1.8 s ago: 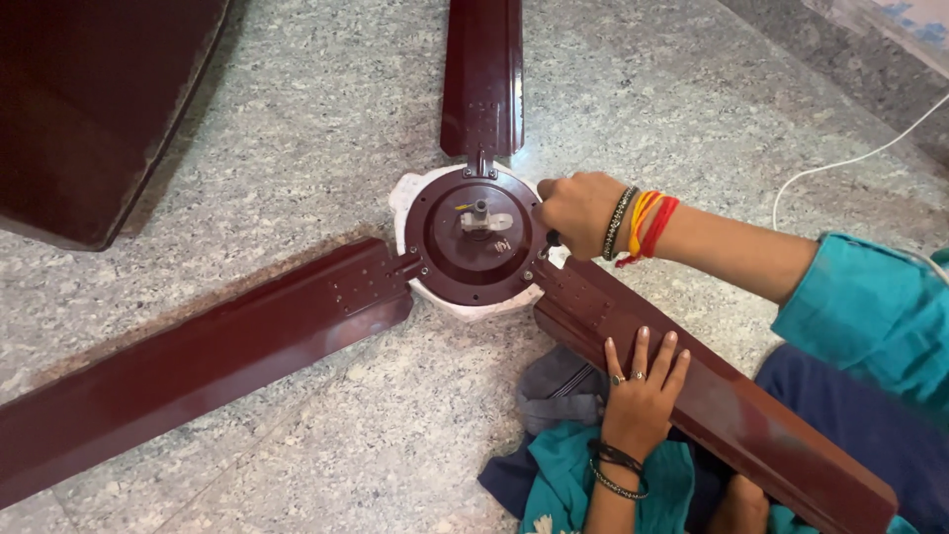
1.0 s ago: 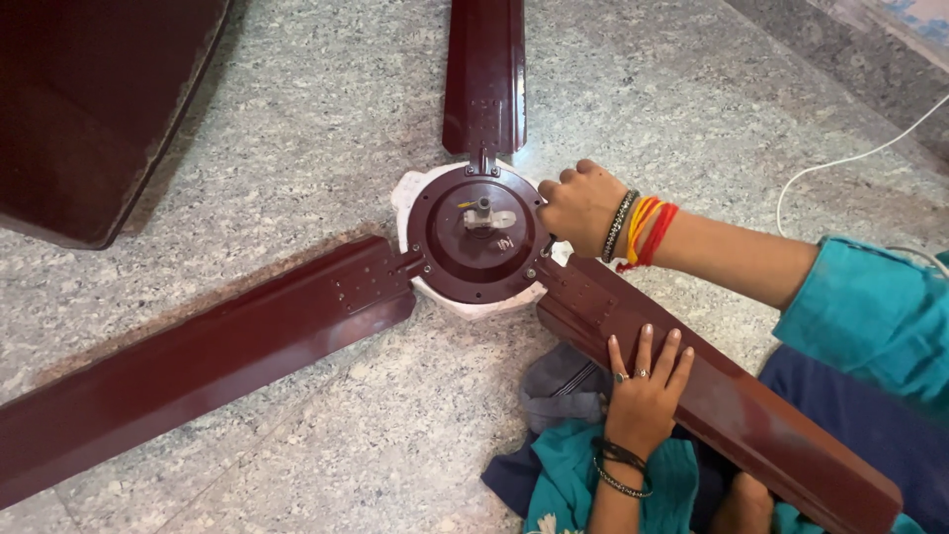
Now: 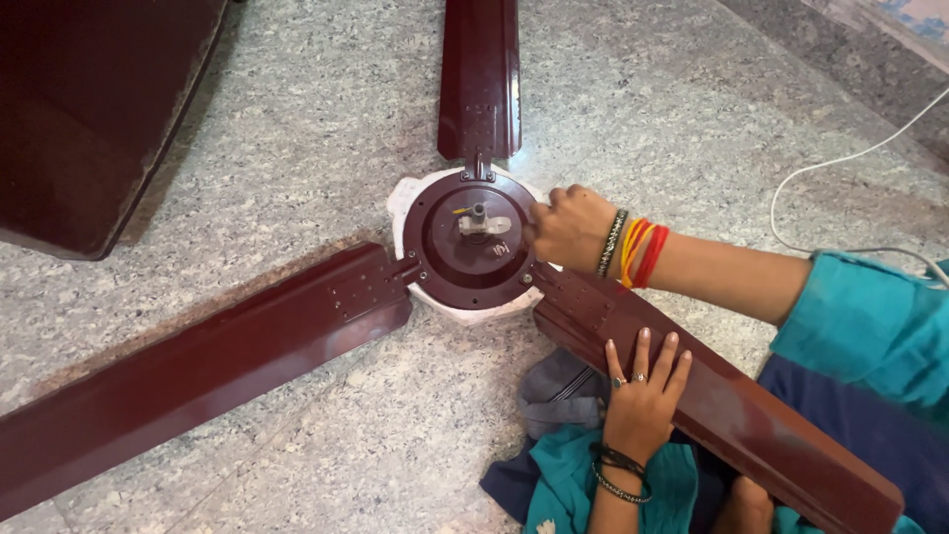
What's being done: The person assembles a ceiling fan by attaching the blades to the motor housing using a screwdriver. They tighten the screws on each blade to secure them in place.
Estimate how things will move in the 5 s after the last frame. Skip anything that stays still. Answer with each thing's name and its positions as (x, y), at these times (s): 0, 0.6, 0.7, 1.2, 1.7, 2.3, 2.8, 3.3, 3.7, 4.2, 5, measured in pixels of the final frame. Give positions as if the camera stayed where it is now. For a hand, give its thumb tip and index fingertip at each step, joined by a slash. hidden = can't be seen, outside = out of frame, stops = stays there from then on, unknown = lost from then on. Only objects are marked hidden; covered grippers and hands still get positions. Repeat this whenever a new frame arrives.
right hand: (551, 245)/(545, 226) (560, 242)/(534, 232) (552, 242)/(541, 234) (553, 225)/(551, 210) (560, 240)/(562, 229) (562, 237)/(571, 232) (575, 257)/(544, 226) (574, 261)/(555, 231) (560, 243)/(537, 230) (553, 242)/(516, 206) (574, 237)/(548, 201)

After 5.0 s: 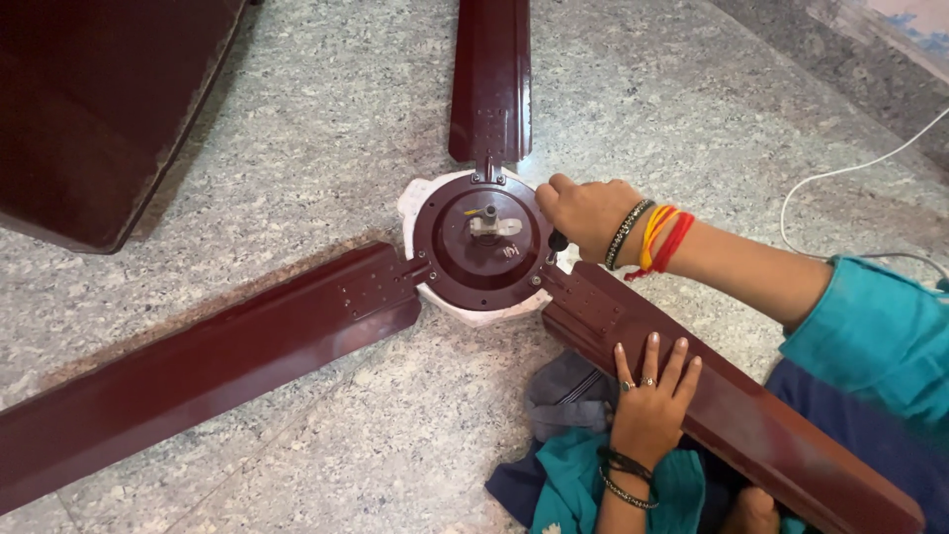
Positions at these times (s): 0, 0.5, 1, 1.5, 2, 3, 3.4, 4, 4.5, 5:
black-handled screwdriver: (558, 240) (557, 242) (563, 248) (567, 242) (557, 244) (605, 263) (621, 258) (616, 250) (574, 265) (570, 267)
left hand: (678, 398)/(695, 360) (681, 397)/(697, 360) (679, 396)/(696, 362) (681, 399)/(697, 362) (679, 401)/(695, 362) (675, 399)/(689, 363) (674, 401)/(690, 366) (653, 432)/(644, 378) (635, 402)/(623, 370) (639, 404)/(626, 369)
right hand: (584, 240)/(559, 204) (574, 234)/(560, 202) (569, 256)/(558, 219) (561, 227)/(576, 211) (569, 237)/(557, 216) (608, 277)/(612, 254) (612, 272)/(621, 248) (599, 263)/(606, 242) (562, 276)/(569, 250) (567, 278)/(569, 250)

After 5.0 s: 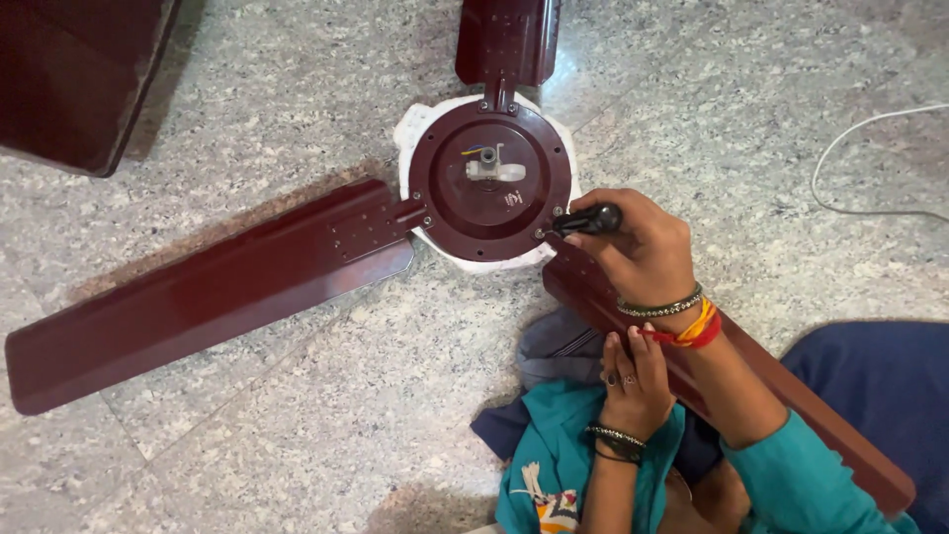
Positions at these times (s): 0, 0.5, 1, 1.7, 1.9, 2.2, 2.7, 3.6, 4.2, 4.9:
black-handled screwdriver: (581, 221) (583, 226) (537, 203) (558, 199) hidden hidden hidden hidden hidden hidden
left hand: (650, 365)/(642, 328) (649, 365)/(645, 330) (654, 371)/(645, 333) (591, 213)/(547, 177) (576, 199)/(559, 190) (550, 224)/(586, 186) (550, 214)/(553, 201) (556, 229)/(584, 195) (555, 227)/(580, 193) (588, 207)/(565, 171)
right hand: (576, 234)/(582, 201) (573, 239)/(577, 208) (517, 220)/(538, 181) (540, 223)/(540, 196) (542, 230)/(535, 202) (554, 233)/(543, 203) (551, 233)/(538, 192) (546, 231)/(544, 197) (554, 225)/(549, 195) (544, 221)/(545, 183)

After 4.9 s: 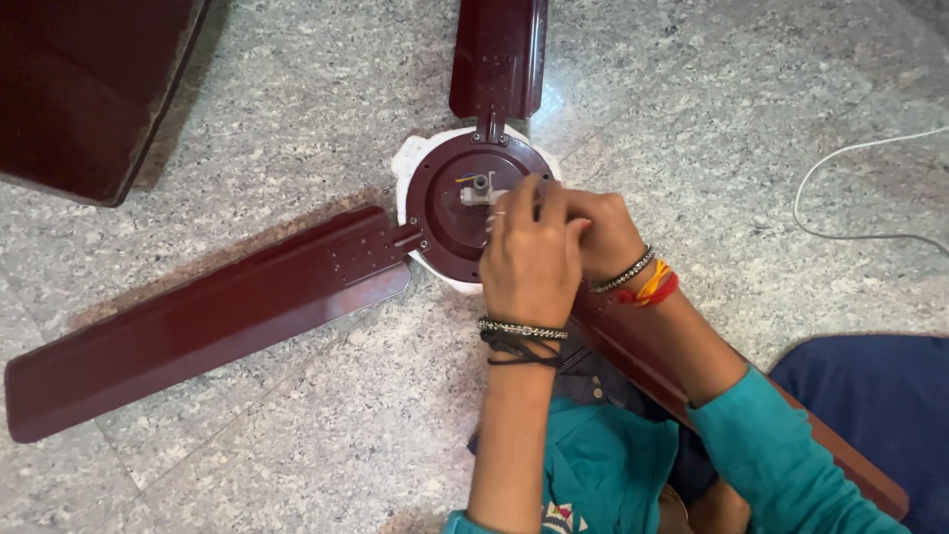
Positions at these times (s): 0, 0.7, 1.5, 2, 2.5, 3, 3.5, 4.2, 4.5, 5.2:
left hand: (575, 225)/(553, 192) (566, 217)/(540, 208) (543, 234)/(546, 217) (560, 221)/(539, 223) (564, 227)/(546, 200) (555, 252)/(574, 219) (556, 264)/(578, 227) (558, 253)/(562, 231) (571, 232)/(549, 236) (553, 235)/(558, 219)
right hand: (537, 240)/(536, 204) (538, 239)/(544, 213) (530, 250)/(535, 218) (543, 248)/(538, 210) (542, 239)/(538, 215) (549, 251)/(540, 223) (543, 269)/(529, 236) (539, 266)/(532, 227) (546, 247)/(547, 224) (546, 253)/(542, 219)

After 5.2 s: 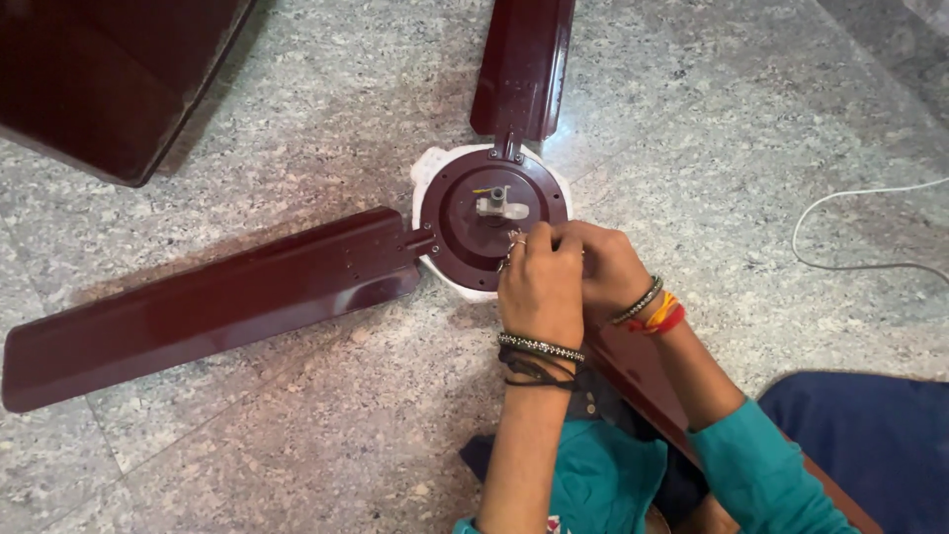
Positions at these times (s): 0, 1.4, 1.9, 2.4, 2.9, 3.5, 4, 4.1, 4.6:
left hand: (561, 255)/(566, 240) (563, 277)/(587, 245) (565, 273)/(576, 246) (546, 369)/(535, 346) (626, 390)/(620, 369) (624, 386)/(623, 366) stops
right hand: (552, 272)/(551, 240) (566, 270)/(552, 238) (548, 287)/(536, 250) (592, 238)/(602, 204) (592, 231)/(602, 196) (589, 231)/(598, 199) (589, 228)/(600, 196) (587, 229)/(603, 201) (598, 219)/(618, 187)

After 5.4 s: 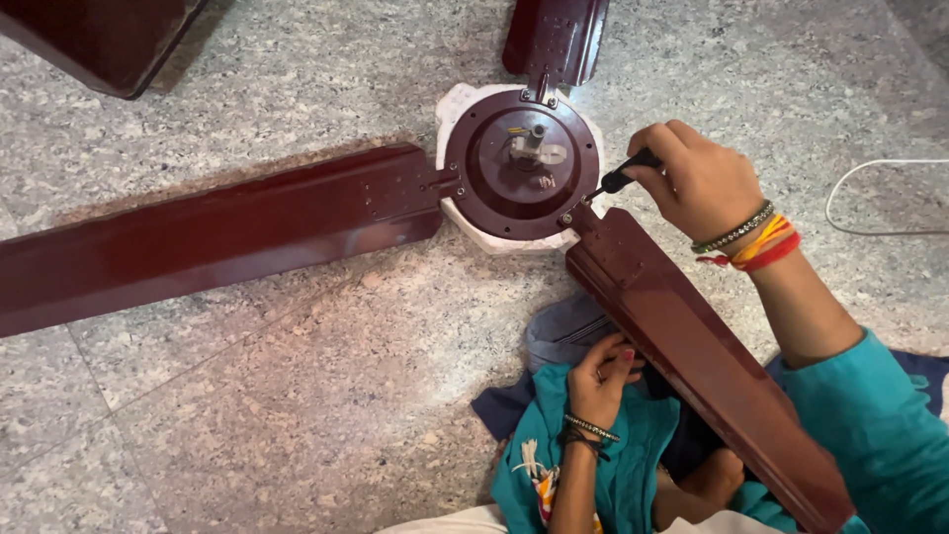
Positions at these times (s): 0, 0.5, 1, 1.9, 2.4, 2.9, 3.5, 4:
right hand: (626, 175)/(640, 151) (632, 174)/(645, 155) (635, 179)/(655, 154) (651, 175)/(649, 138) (638, 180)/(642, 143) (642, 169)/(640, 135) (635, 173)/(643, 139) (628, 181)/(632, 148)

